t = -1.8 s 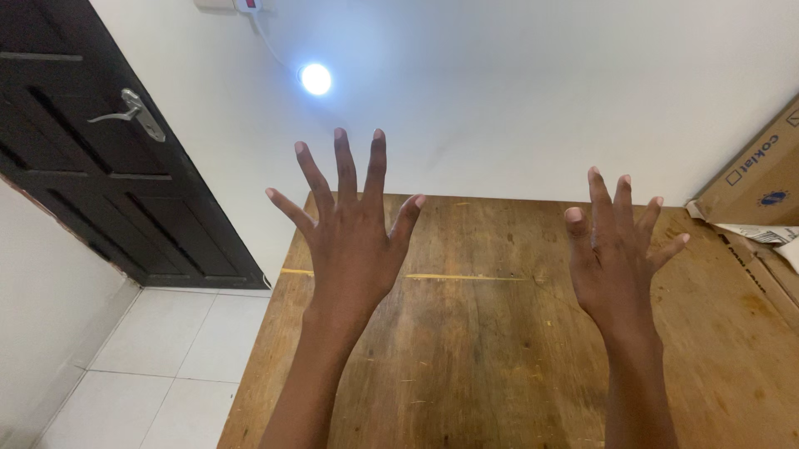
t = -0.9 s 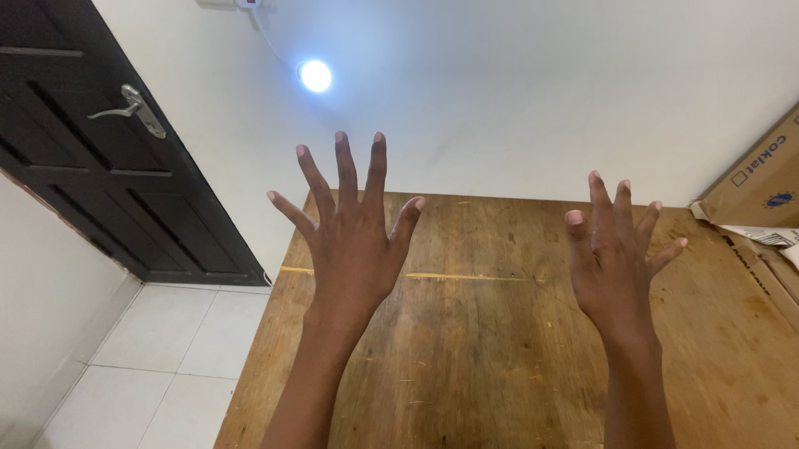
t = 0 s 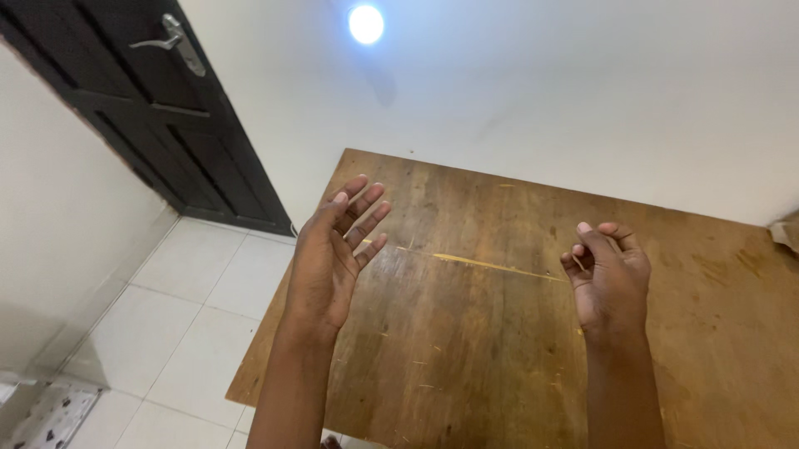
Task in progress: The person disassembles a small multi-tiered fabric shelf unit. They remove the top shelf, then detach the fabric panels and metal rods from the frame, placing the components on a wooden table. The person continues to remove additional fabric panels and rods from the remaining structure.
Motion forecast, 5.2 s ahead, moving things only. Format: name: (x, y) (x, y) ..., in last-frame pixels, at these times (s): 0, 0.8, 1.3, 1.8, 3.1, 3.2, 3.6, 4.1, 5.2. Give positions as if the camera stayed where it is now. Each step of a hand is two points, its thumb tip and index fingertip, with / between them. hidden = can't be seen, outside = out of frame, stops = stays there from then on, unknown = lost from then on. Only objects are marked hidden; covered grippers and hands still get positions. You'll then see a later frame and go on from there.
left hand: (343, 196)/(365, 181) outside outside unknown
right hand: (585, 231)/(603, 232) (186, 291)/(219, 295) outside outside unknown

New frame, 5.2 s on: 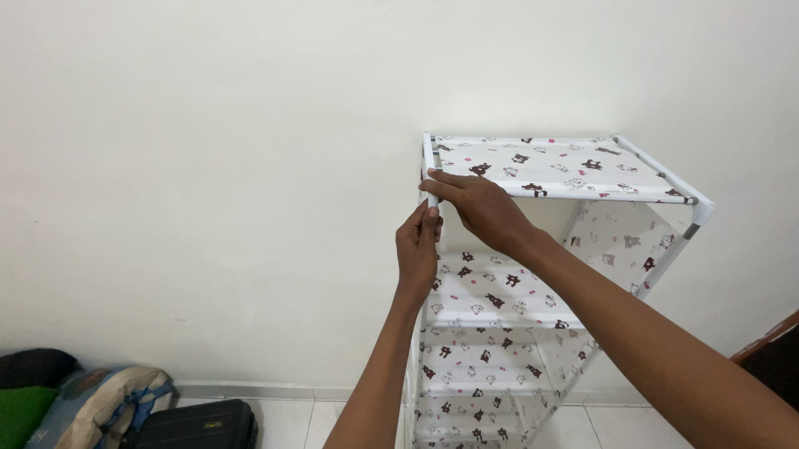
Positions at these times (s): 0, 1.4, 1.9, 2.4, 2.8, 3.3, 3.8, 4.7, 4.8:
bear-print fabric shelf panel with rods: (549, 167) (574, 157) (548, 171) (541, 166) (531, 166) (538, 168) (520, 170) (486, 202) (474, 203)
white plastic side bracket: (428, 162) (444, 164) (444, 164) (437, 168) (428, 167) (443, 171) (416, 173) (361, 213) (353, 214)
left hand: (433, 204)/(447, 219) (571, 212)/(570, 206) (706, 229)/(723, 201) (681, 223)/(689, 215) (659, 203)/(670, 208) (675, 180)/(692, 185) (646, 177)/(663, 156) (602, 141)/(582, 147) (603, 141)/(582, 152)
right hand: (463, 200)/(424, 184) (610, 241)/(615, 240) (695, 240)/(701, 229) (683, 231)/(670, 234) (675, 228)/(666, 233) (669, 224)/(658, 233) (679, 229)/(670, 207) (627, 166)/(617, 159) (612, 163)/(602, 159)

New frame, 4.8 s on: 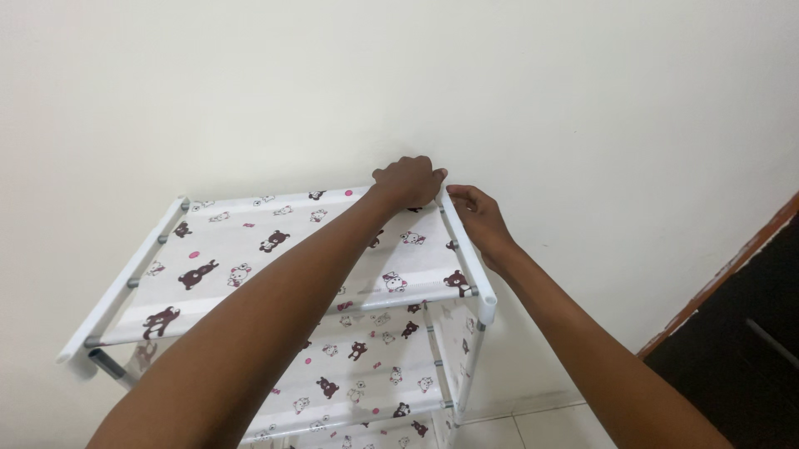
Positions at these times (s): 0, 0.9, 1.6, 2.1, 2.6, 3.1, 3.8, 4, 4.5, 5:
bear-print fabric shelf panel with rods: (290, 252) (272, 231) (280, 240) (306, 254) (335, 228) (335, 233) (366, 254) (374, 270) (411, 274) (397, 270)
white plastic side bracket: (129, 274) (122, 222) (121, 231) (141, 260) (168, 240) (155, 250) (202, 261) (222, 272) (274, 281) (288, 280)
left hand: (441, 172)/(427, 183) (442, 159)/(420, 164) (454, 150)/(431, 177) (420, 149)/(419, 139) (189, 203)/(177, 218) (176, 241)/(195, 235) (219, 227)/(238, 233) (230, 236)/(247, 222) (259, 231)/(275, 228) (264, 217)/(285, 214)
right hand: (450, 200)/(447, 192) (432, 195)/(427, 188) (456, 169)/(440, 168) (438, 182)/(433, 174) (463, 159)/(454, 167) (465, 157)/(456, 170) (458, 186)/(486, 156) (351, 212)/(364, 184) (239, 214)/(275, 227) (246, 206)/(270, 219)

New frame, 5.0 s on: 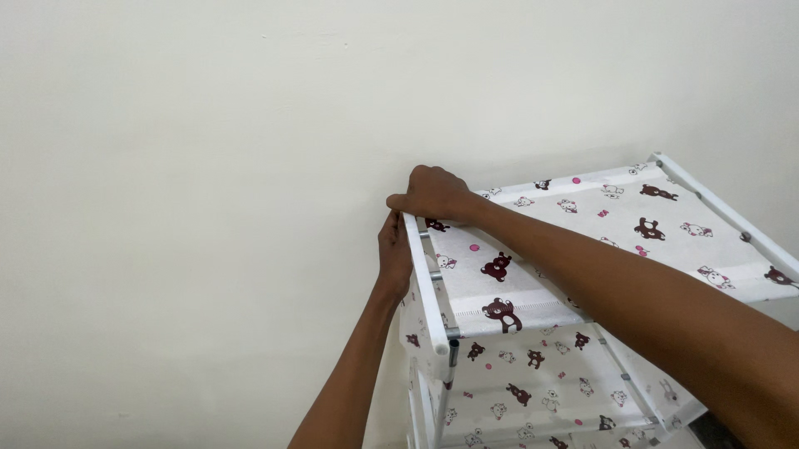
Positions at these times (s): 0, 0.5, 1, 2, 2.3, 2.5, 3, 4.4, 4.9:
bear-print fabric shelf panel with rods: (587, 243) (590, 223) (658, 226) (671, 238) (666, 238) (669, 242) (663, 247) outside outside
white plastic side bracket: (422, 274) (441, 264) (518, 281) (520, 289) (517, 293) (519, 293) (517, 296) (654, 287) outside
left hand: (405, 214)/(419, 209) (403, 211)/(413, 230) (399, 196)/(409, 209) (392, 197)/(402, 208) (424, 204)/(426, 220) (421, 208)/(425, 220) (465, 206)/(469, 188) (761, 273)/(734, 260) outside
right hand: (396, 204)/(424, 214) (396, 180)/(432, 185) (472, 200)/(509, 204) (478, 206)/(509, 212) (474, 211)/(508, 216) (475, 211)/(510, 216) (472, 213)/(503, 220) outside outside

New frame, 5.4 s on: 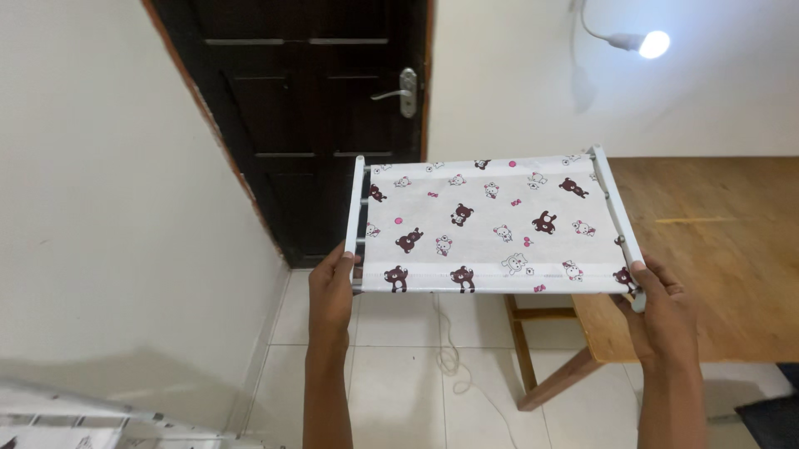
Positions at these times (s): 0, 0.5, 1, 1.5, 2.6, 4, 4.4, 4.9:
bear-print fabric shelf panel with rods: (489, 224) (618, 265) outside outside outside (717, 221) (721, 227) (752, 224)
white plastic side bracket: (353, 218) (483, 221) (653, 225) (723, 255) (705, 184) (651, 215) (651, 221) (680, 227)
left hand: (350, 254)/(360, 240) (473, 251)/(472, 233) (637, 248)/(635, 239) (717, 278)/(710, 269) (715, 212)/(705, 195) (704, 260)/(667, 223) (679, 240)/(650, 220) (689, 212)/(675, 212)
right hand: (636, 268)/(634, 258) outside/(795, 348) outside outside outside (767, 244)/(781, 226) (766, 233)/(772, 216) (744, 213)/(742, 197)

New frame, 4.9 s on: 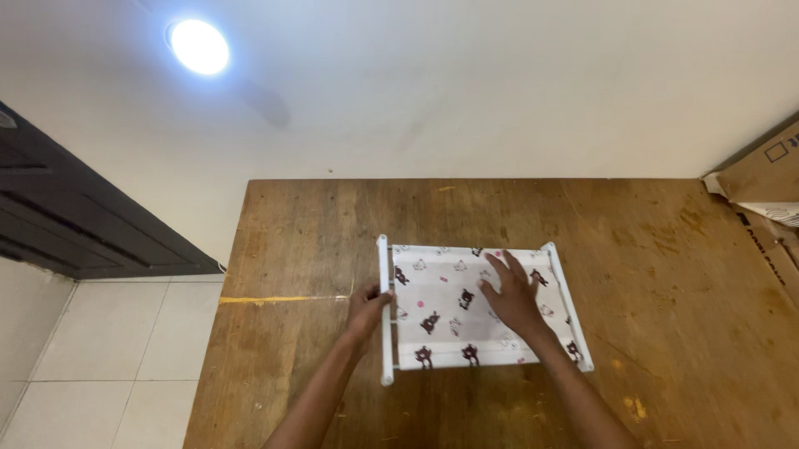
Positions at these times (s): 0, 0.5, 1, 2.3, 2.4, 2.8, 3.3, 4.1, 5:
bear-print fabric shelf panel with rods: (478, 306) (513, 325) (510, 318) (492, 312) (491, 314) (496, 308) stops
white plastic side bracket: (385, 308) (411, 334) (406, 329) (396, 310) (396, 313) (404, 298) (398, 294) (376, 281) (320, 209)
left hand: (391, 291)/(391, 280) (413, 271)/(384, 233) (424, 273)/(407, 256) (389, 305)/(383, 299) (391, 306)/(387, 300) (402, 340)/(404, 337) (408, 339)/(399, 333) (347, 308)/(346, 308) (271, 228)/(266, 217)
right hand: (479, 283)/(488, 256) (419, 263)/(421, 263) (418, 262)/(422, 262) (413, 355)/(408, 329) (411, 360)/(408, 337) (417, 352)/(406, 339) (413, 346)/(408, 338) (440, 268)/(459, 250) (380, 212)/(379, 209)

